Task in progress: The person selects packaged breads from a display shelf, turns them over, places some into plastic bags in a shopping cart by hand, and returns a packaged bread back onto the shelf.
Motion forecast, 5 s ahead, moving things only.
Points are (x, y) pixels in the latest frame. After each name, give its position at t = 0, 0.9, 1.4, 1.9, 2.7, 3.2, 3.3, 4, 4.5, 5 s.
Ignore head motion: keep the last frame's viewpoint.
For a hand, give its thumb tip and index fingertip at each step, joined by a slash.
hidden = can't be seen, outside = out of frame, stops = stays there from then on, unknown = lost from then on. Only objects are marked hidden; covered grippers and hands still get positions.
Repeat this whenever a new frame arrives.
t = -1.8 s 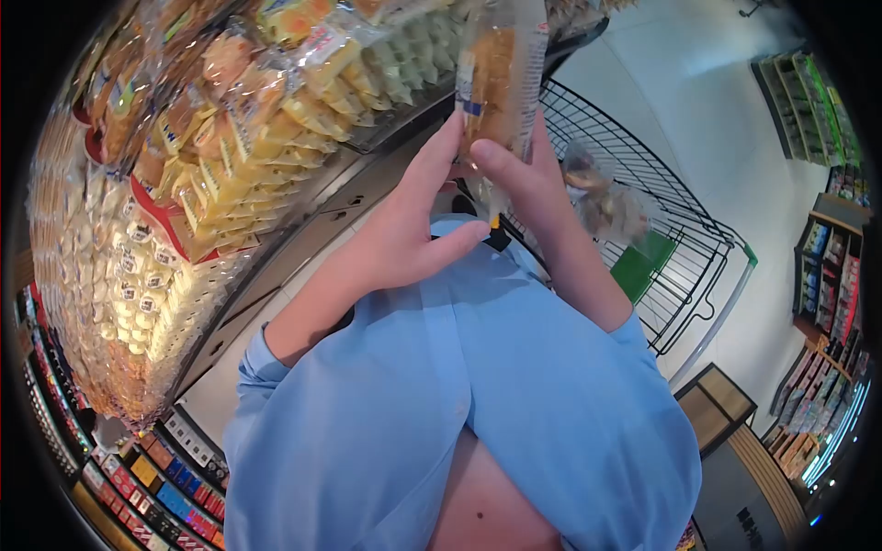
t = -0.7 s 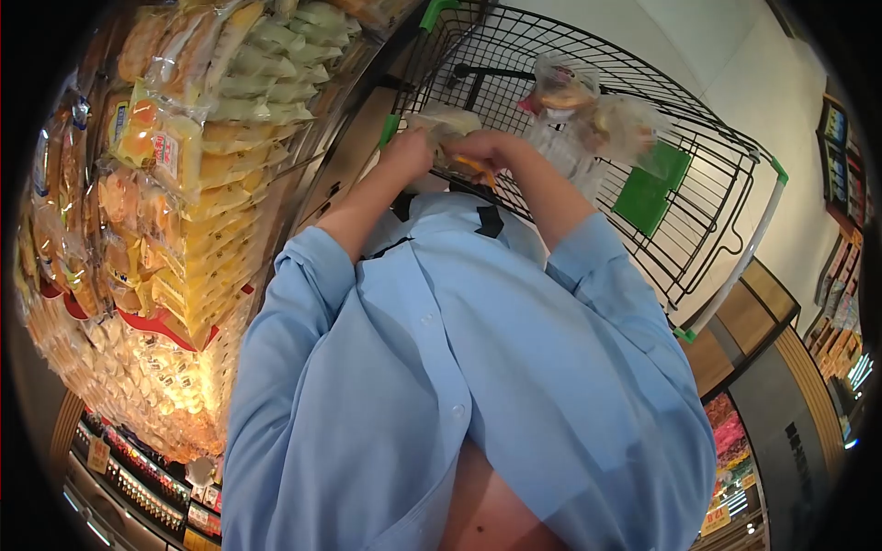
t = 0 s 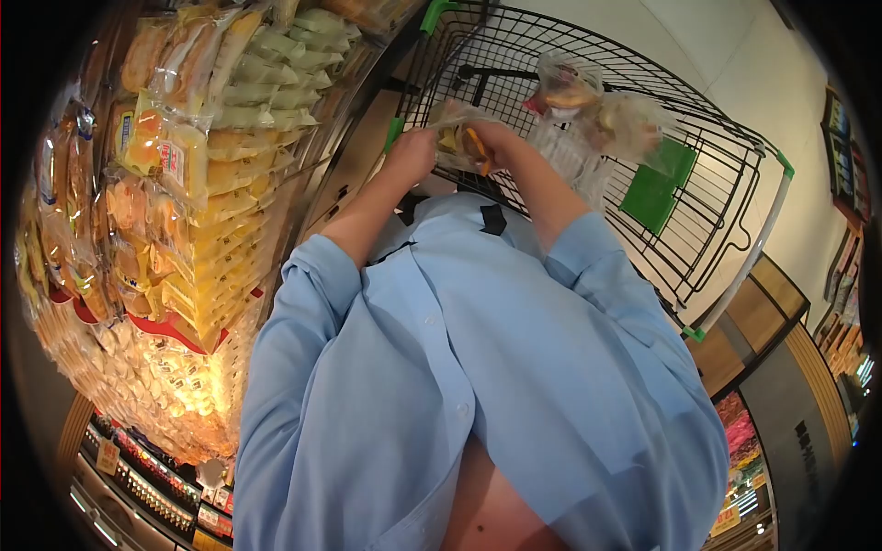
long bread in clear orange-edged wrapper: (469, 146) (451, 137) (455, 134) (453, 132) (461, 114) (455, 129) (463, 127) (477, 137) (467, 148) (465, 151)
clear plastic bag with yellow pastry: (455, 129) (453, 124) (451, 126) (450, 127) (458, 106) (450, 121) (458, 119) (471, 129) (459, 133) (458, 136)
left hand: (429, 145)/(433, 134) (423, 147)/(424, 125) (416, 134)/(410, 109) (412, 145)/(403, 114) (419, 137)/(411, 108) (435, 142)/(436, 126) (436, 133)/(439, 125) (428, 135)/(430, 132) (417, 143)/(417, 139) (427, 159)/(427, 156)
right hand: (461, 123)/(459, 134) (446, 128)/(464, 109) (491, 132)/(487, 138) (485, 139)/(497, 144) (487, 83)/(499, 82) (486, 117)/(480, 120) (495, 114)/(486, 116) (473, 159)/(484, 170) (473, 160)/(486, 169) (484, 160)/(497, 156)

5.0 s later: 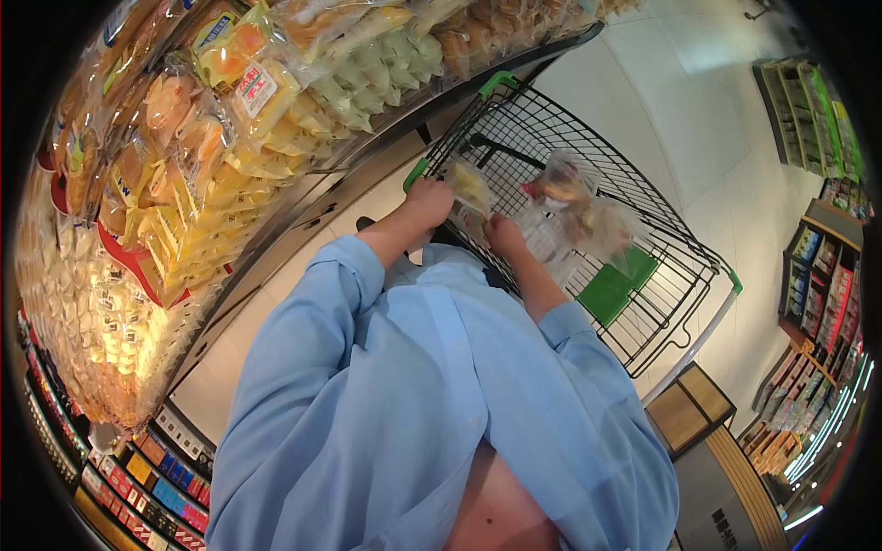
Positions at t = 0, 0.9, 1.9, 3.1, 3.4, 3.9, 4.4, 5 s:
long bread in clear orange-edged wrapper: hidden hidden hidden (113, 200) (122, 196) (190, 171) (125, 269) (140, 298)
left hand: (438, 206)/(438, 203) (378, 158)/(383, 130) unknown
right hand: (481, 224)/(492, 224) (474, 194)/(483, 197) unknown

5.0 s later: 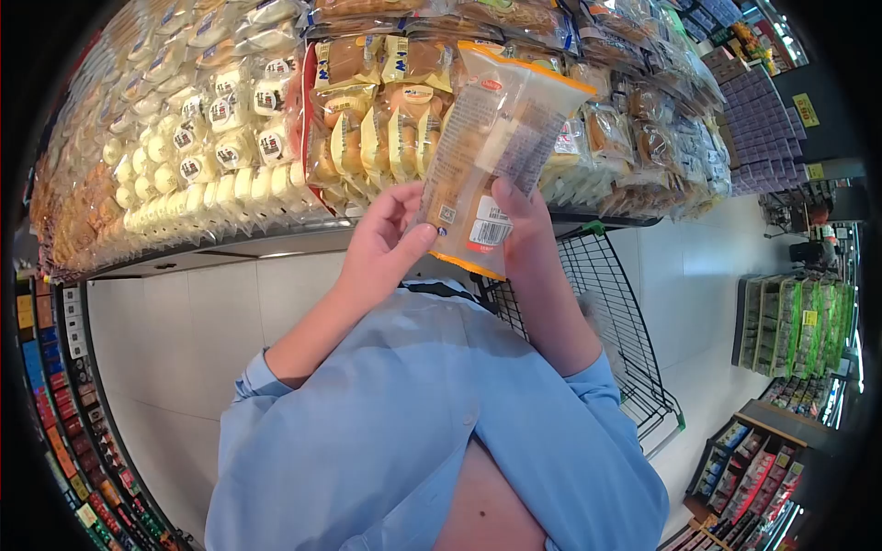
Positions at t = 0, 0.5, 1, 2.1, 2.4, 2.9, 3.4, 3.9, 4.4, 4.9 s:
long bread in clear orange-edged wrapper: (496, 158) (483, 176) (476, 165) (485, 176) (523, 191) (608, 245) (639, 288) (561, 362) (552, 335) (549, 328)
left hand: (433, 232)/(426, 184) (435, 239)/(445, 212) (452, 239)/(441, 200) (473, 245)/(463, 199) (505, 256)/(501, 212) (588, 292)/(589, 257) (627, 316)/(624, 289) (538, 317)/(534, 303) (534, 301)/(531, 298) (540, 303)/(537, 302)
right hand: (497, 180)/(478, 153) (481, 196)/(470, 168) (484, 197)/(489, 151) (496, 199)/(502, 155) (533, 215)/(542, 174) (618, 259)/(624, 232) (654, 292)/(647, 278) (569, 359)/(557, 353) (556, 331)/(547, 328) (560, 323)/(547, 324)

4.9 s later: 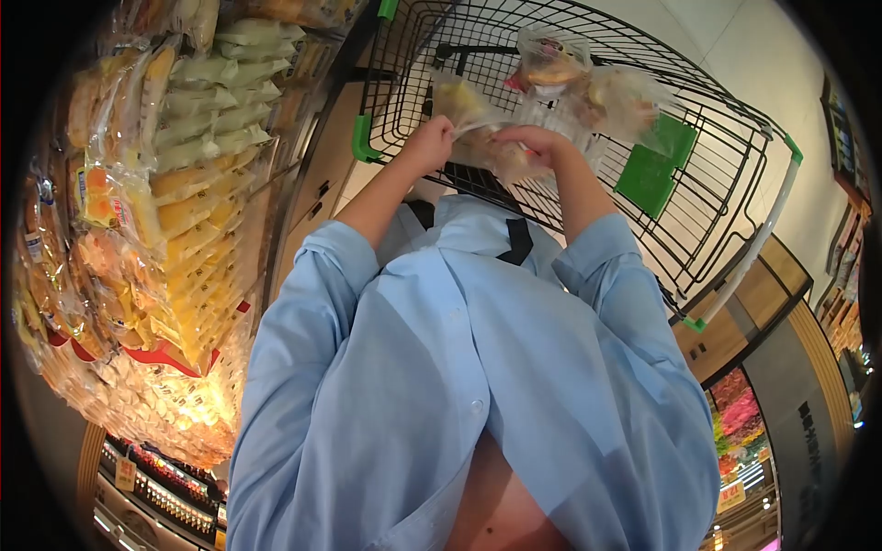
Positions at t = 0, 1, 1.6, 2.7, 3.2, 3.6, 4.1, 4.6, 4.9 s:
clear plastic bag with yellow pastry: (466, 116) (441, 121) (437, 122) (435, 119) (425, 123) (405, 130) stops
long bread in clear orange-edged wrapper: (493, 149) (453, 136) (429, 122) (427, 122) (415, 126) (394, 131) stops
left hand: (450, 135)/(449, 134) (411, 132)/(408, 127) (380, 127)/(378, 124) (396, 120)/(398, 94) (383, 141)/(385, 123) (315, 219)/(314, 206) (246, 298)/(244, 281) (203, 382)/(196, 367) (209, 385)/(202, 372)
right hand: (495, 136)/(491, 140) (447, 112)/(449, 116) (462, 125)/(467, 138) (429, 149)/(449, 154) (442, 142)/(466, 149) (440, 118)/(449, 125) (201, 160)/(210, 164) unknown

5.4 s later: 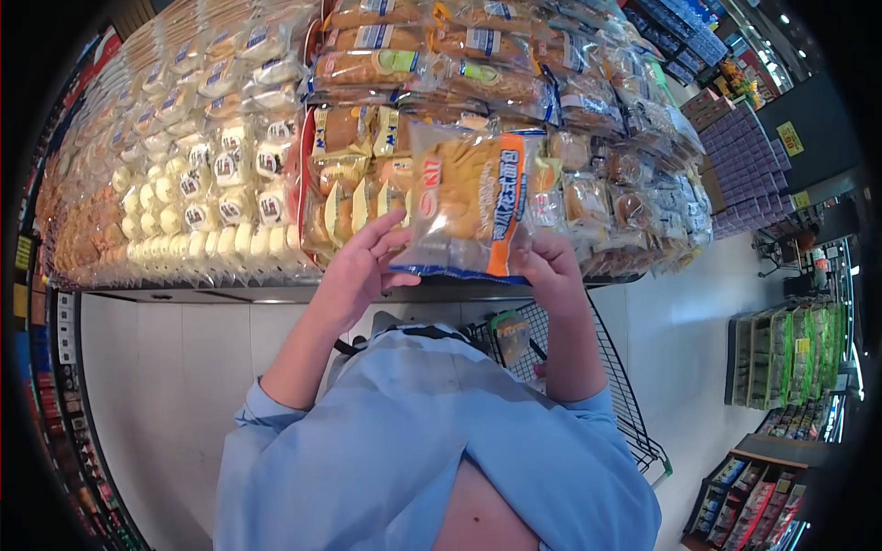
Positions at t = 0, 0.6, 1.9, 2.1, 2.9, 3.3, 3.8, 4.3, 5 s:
pumpkin bread in blue and orange wrapper: (469, 201) (442, 267) (419, 296) (425, 310) (432, 279) (425, 265) (471, 262) (454, 276) (434, 265)
left hand: (376, 244)/(403, 216) (410, 301)/(428, 272) (375, 256)/(395, 257) (392, 257)/(406, 258) (368, 258)/(382, 241) (375, 271)/(397, 259) (458, 348)/(461, 289) (396, 294)/(414, 286) (378, 287)/(397, 284)
right hand: (520, 258)/(506, 265) (483, 295)/(474, 265) (473, 295)/(443, 271) (450, 320)/(429, 295) (503, 277)/(466, 262) (499, 286)/(479, 262) (471, 321)/(478, 266) (497, 281)/(472, 256) (491, 252)/(464, 245)

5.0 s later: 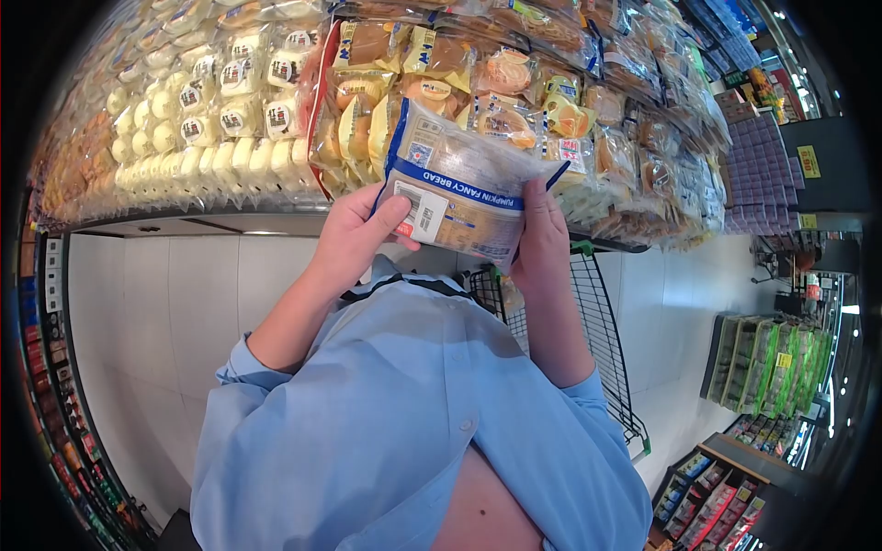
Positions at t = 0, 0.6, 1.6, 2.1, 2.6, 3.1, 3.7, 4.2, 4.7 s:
pumpkin bread in blue and orange wrapper: (466, 186) (488, 200) (480, 142) (443, 118) (459, 215) (532, 216) (537, 255) (491, 229) (529, 279)
left hand: (402, 200)/(422, 202) (428, 214)/(447, 222) (414, 119)/(428, 114) (410, 125)/(412, 97) (448, 174)/(459, 177) (500, 186)/(504, 159) (489, 232)/(507, 207) (459, 206)/(473, 200) (511, 233)/(518, 250)
right hand: (534, 179)/(501, 169) (554, 185)/(518, 179) (566, 160)/(529, 150) (504, 157)/(475, 139) (508, 213)/(483, 188) (581, 239)/(564, 202) (542, 254)/(500, 247) (576, 233)/(511, 223) (573, 283)/(544, 260)

